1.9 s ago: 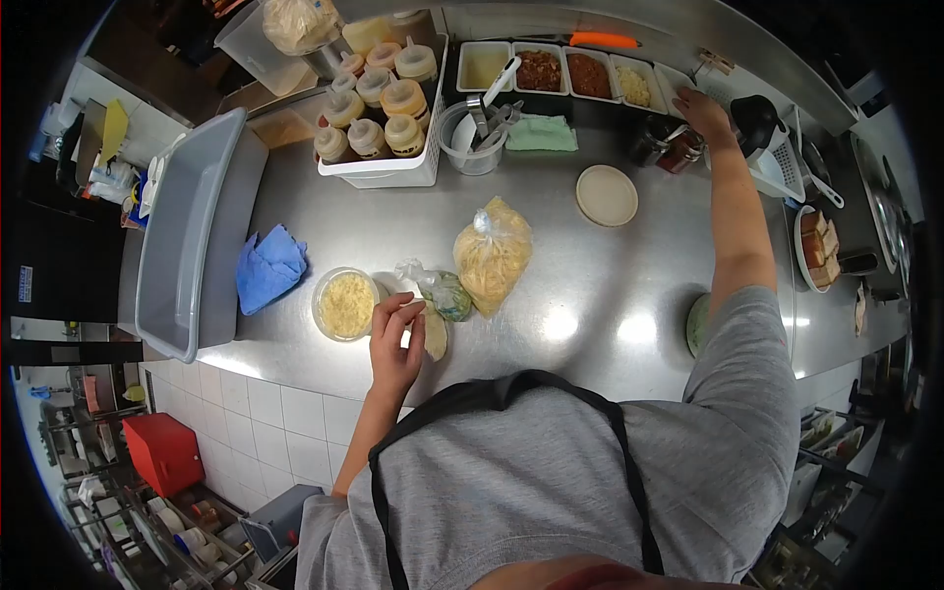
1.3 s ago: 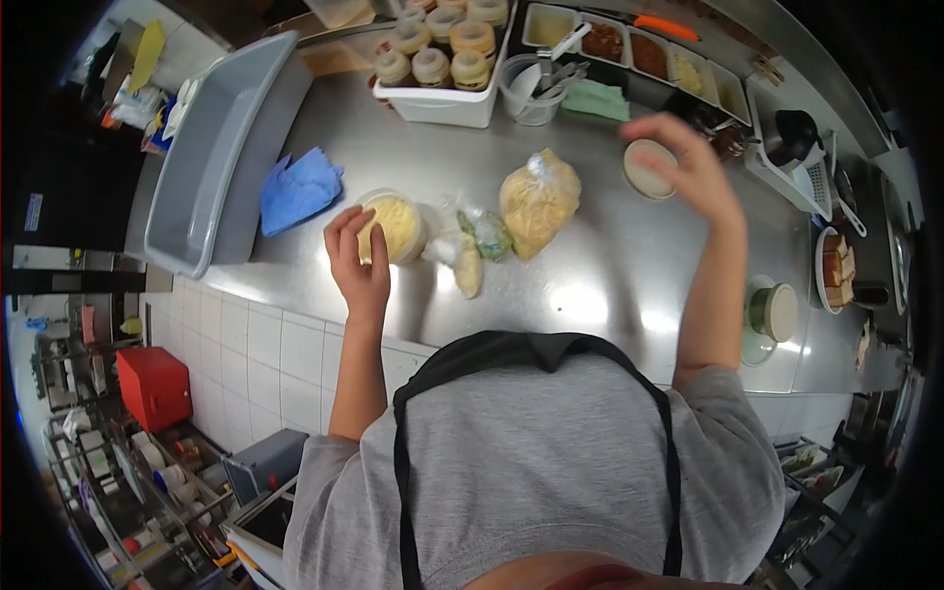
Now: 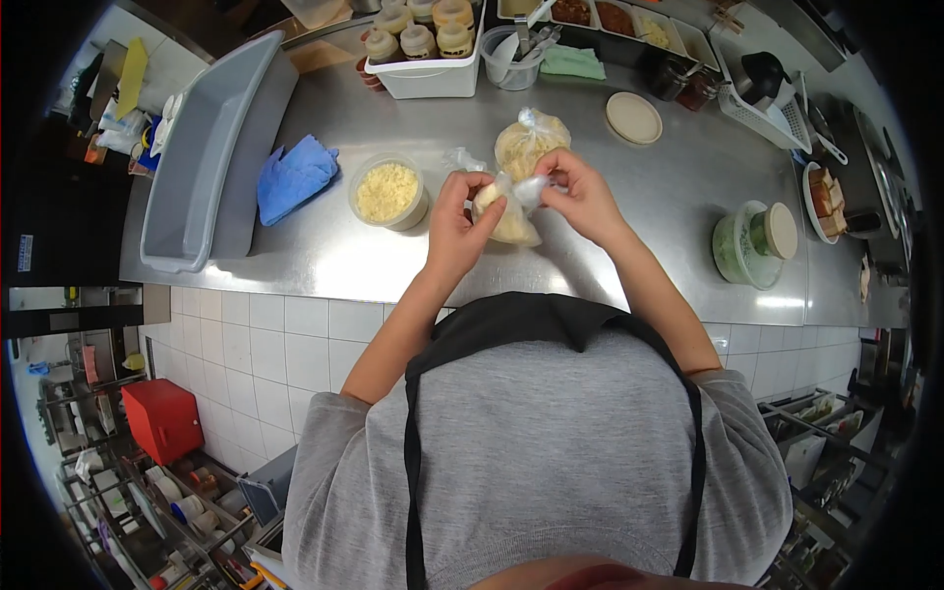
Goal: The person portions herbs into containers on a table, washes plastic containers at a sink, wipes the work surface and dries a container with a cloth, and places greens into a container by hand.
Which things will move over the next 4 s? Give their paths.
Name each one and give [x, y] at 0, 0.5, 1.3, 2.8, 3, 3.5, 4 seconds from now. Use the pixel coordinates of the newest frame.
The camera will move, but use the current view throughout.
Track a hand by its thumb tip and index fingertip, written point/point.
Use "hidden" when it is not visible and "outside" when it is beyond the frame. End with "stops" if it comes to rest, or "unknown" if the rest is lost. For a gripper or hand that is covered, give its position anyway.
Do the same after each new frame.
small clear plastic food bag: [510, 212] [538, 196] [562, 187] [586, 178] [579, 175] [583, 175] [590, 195]
left hand: [504, 203]/[492, 182] [541, 196]/[541, 168] [547, 188]/[558, 172] [551, 137]/[550, 136] [530, 125]/[539, 123] [541, 152]/[541, 139] [570, 176]/[563, 153]
right hand: [533, 198]/[528, 183] [553, 184]/[558, 171] [585, 164]/[583, 156] [633, 156]/[631, 140] [613, 184]/[611, 173] [645, 159]/[640, 154] [613, 183]/[628, 145]

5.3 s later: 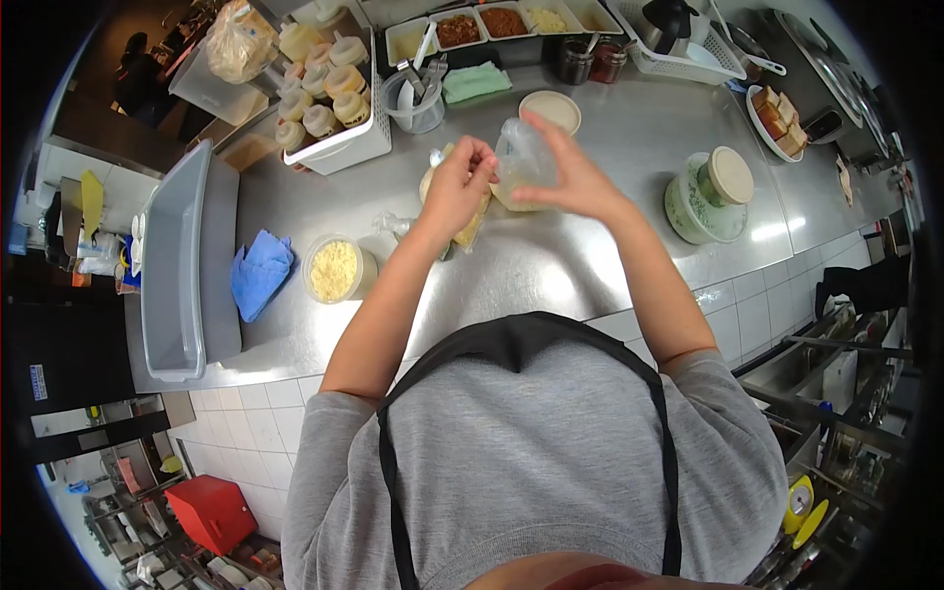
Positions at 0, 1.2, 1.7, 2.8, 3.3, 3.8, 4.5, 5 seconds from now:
small clear plastic food bag: [521, 165] outside [556, 7] [552, 8] [553, 6] [560, 7] stops
left hand: [493, 161]/[490, 160] outside outside outside outside outside stops
right hand: [522, 171]/[525, 119] outside outside outside outside outside outside outside

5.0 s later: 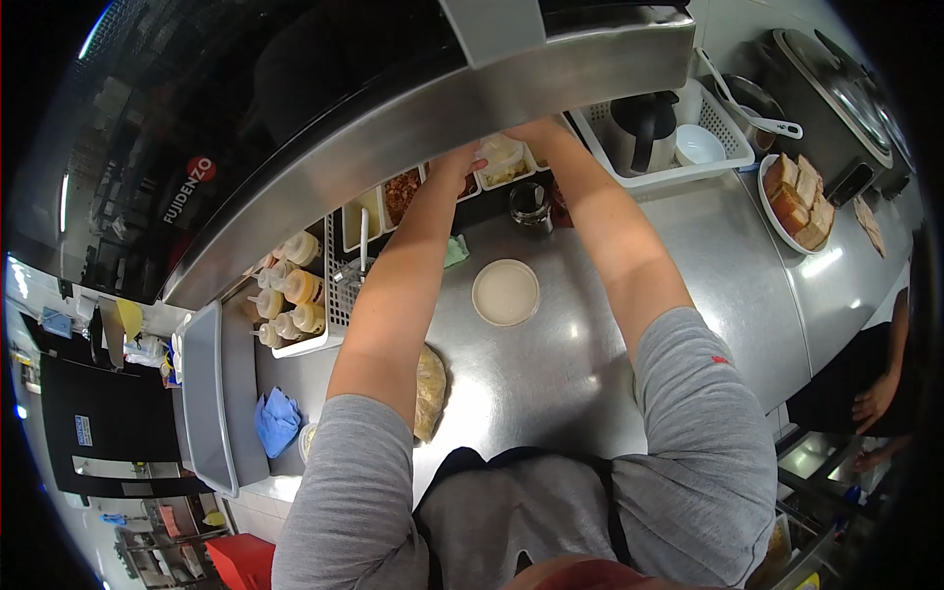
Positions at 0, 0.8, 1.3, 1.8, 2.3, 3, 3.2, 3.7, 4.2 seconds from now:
small clear plastic food bag: [499, 150] [389, 272] [416, 350] stops
clear tub of grated cheese: [308, 441] [308, 441] [308, 441] [320, 456] [408, 484] [374, 490] [377, 490] [397, 481] [550, 563]
larger beige round lid: [506, 292] [506, 292] [513, 284] [480, 411] [415, 475] [400, 472] [392, 492] [424, 485] [573, 569]
left hand: [482, 137]/[466, 123] [378, 332]/[327, 282] [334, 471]/[296, 449] [344, 475]/[289, 442] [428, 506]/[363, 453] [370, 524]/[346, 451] [345, 460]/[393, 460] [362, 490]/[383, 443] [475, 527]/[472, 462]
right hand: [476, 133]/[482, 96] [432, 257]/[406, 246] [503, 338]/[496, 318] [469, 449]/[472, 440] [393, 487]/[374, 464] [380, 533]/[364, 456] [392, 548]/[341, 498] [380, 522]/[383, 443] outside/[557, 540]

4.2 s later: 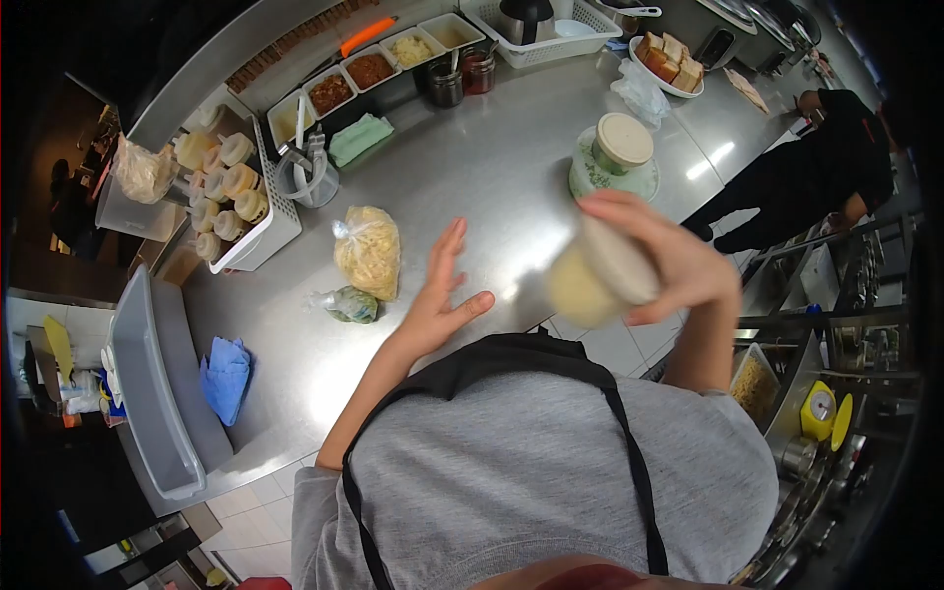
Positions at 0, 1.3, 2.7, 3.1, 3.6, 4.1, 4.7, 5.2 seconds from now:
small clear plastic food bag: [640, 93] [664, 142] [660, 177] [592, 160] [459, 143] [470, 169] stops
clear tub of grated cheese: [593, 277] [609, 95] stops
larger beige round lid: [619, 261] [616, 84] stops
light green cloth: [360, 140] [365, 131] [332, 122] [372, 137] stops
small clear tub of herbs: [615, 152] [615, 152] [615, 152] [615, 152] [615, 152] [557, 160] [395, 271] [376, 288]
smaller beige round lid: [625, 139] [625, 139] [625, 139] [625, 139] [625, 139] [579, 142] [399, 271] [459, 238]
left hand: [492, 297]/[463, 223] [379, 147]/[373, 119] [317, 165]/[315, 146] [369, 166]/[371, 150] [394, 190]/[392, 161] [488, 275]/[454, 189] [349, 244]/[388, 234] [327, 268]/[373, 249]
right hand: [631, 320]/[589, 204] [657, 158]/[665, 147] [656, 176]/[664, 162] [672, 167]/[683, 163] [489, 148]/[483, 108] [563, 170]/[559, 113] [408, 304]/[369, 253] [462, 266]/[470, 212]

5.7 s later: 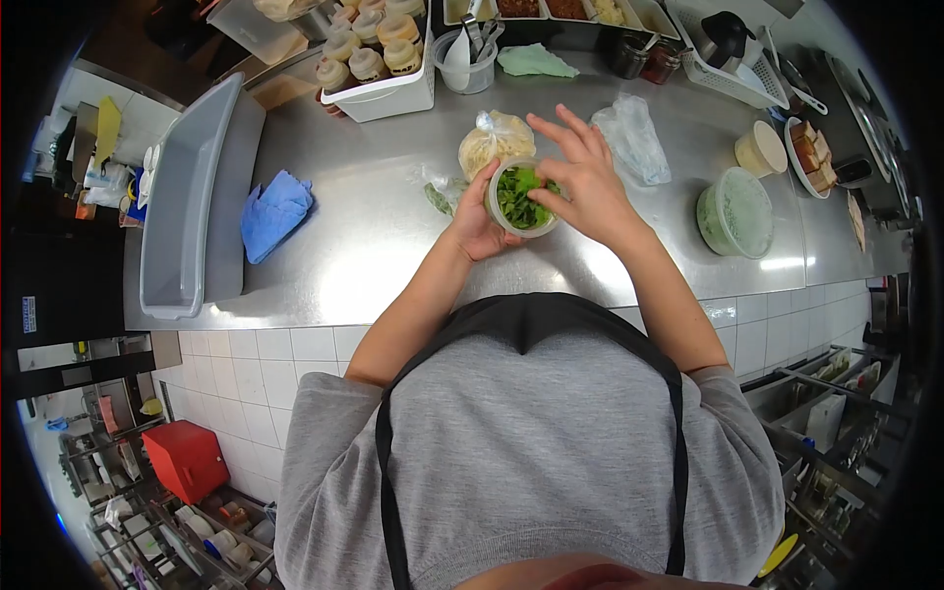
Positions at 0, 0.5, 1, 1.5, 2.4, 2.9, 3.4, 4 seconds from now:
small clear tub of herbs: [522, 198] [523, 201] [516, 199] [529, 205] [574, 206] [530, 218] [579, 221] [548, 225]
leafy green herb sprig: hidden [565, 162] [667, 148] [621, 158] [623, 184] [594, 212] [603, 218] [618, 227]
left hand: [487, 158]/[537, 173] [486, 163]/[538, 178] [478, 165]/[531, 173] [491, 173]/[541, 177] [543, 193]/[559, 184] [484, 200]/[519, 194] [538, 200]/[573, 193] [513, 217]/[548, 206]
right hand: [537, 195]/[548, 179] [569, 168]/[556, 151] [666, 145]/[662, 135] [618, 162]/[619, 148] [610, 192]/[615, 183] [594, 205]/[597, 186] [586, 201]/[581, 197] [624, 178]/[625, 171]

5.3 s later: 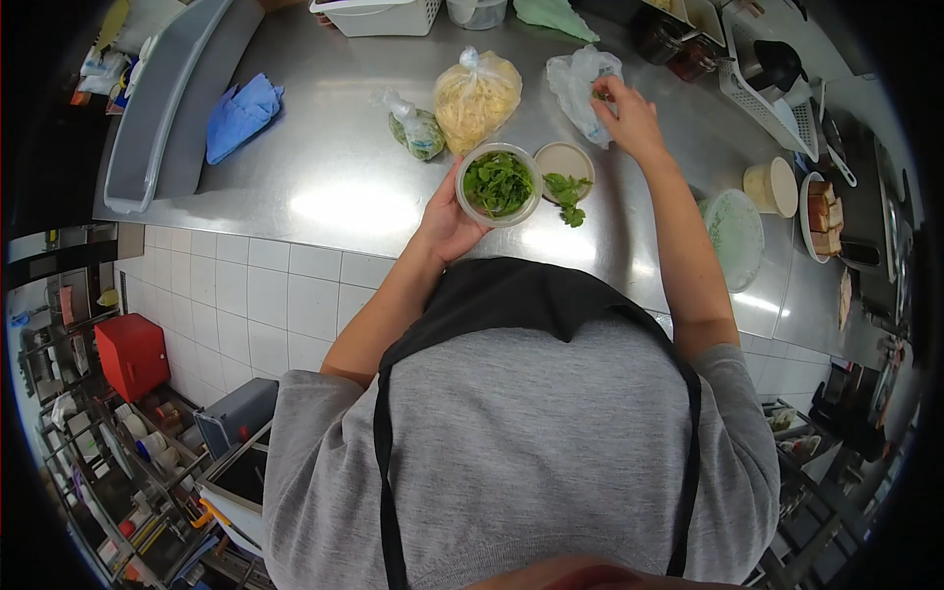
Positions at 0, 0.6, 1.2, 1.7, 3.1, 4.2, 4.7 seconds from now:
bunch of green herb sprigs: hidden hidden [553, 149] [561, 148] [548, 159] [540, 127] [543, 117]
left hand: [456, 158]/[497, 153] [467, 151]/[511, 149] [462, 151]/[506, 145] [457, 149]/[498, 143] [489, 131]/[483, 117] [517, 109]/[530, 116] [511, 104]/[522, 112]
right hand: [596, 107]/[597, 92] [526, 177]/[527, 158] [577, 150]/[579, 145] [599, 140]/[596, 138] [552, 142]/[556, 143] [542, 163]/[544, 149] [569, 165]/[585, 154]

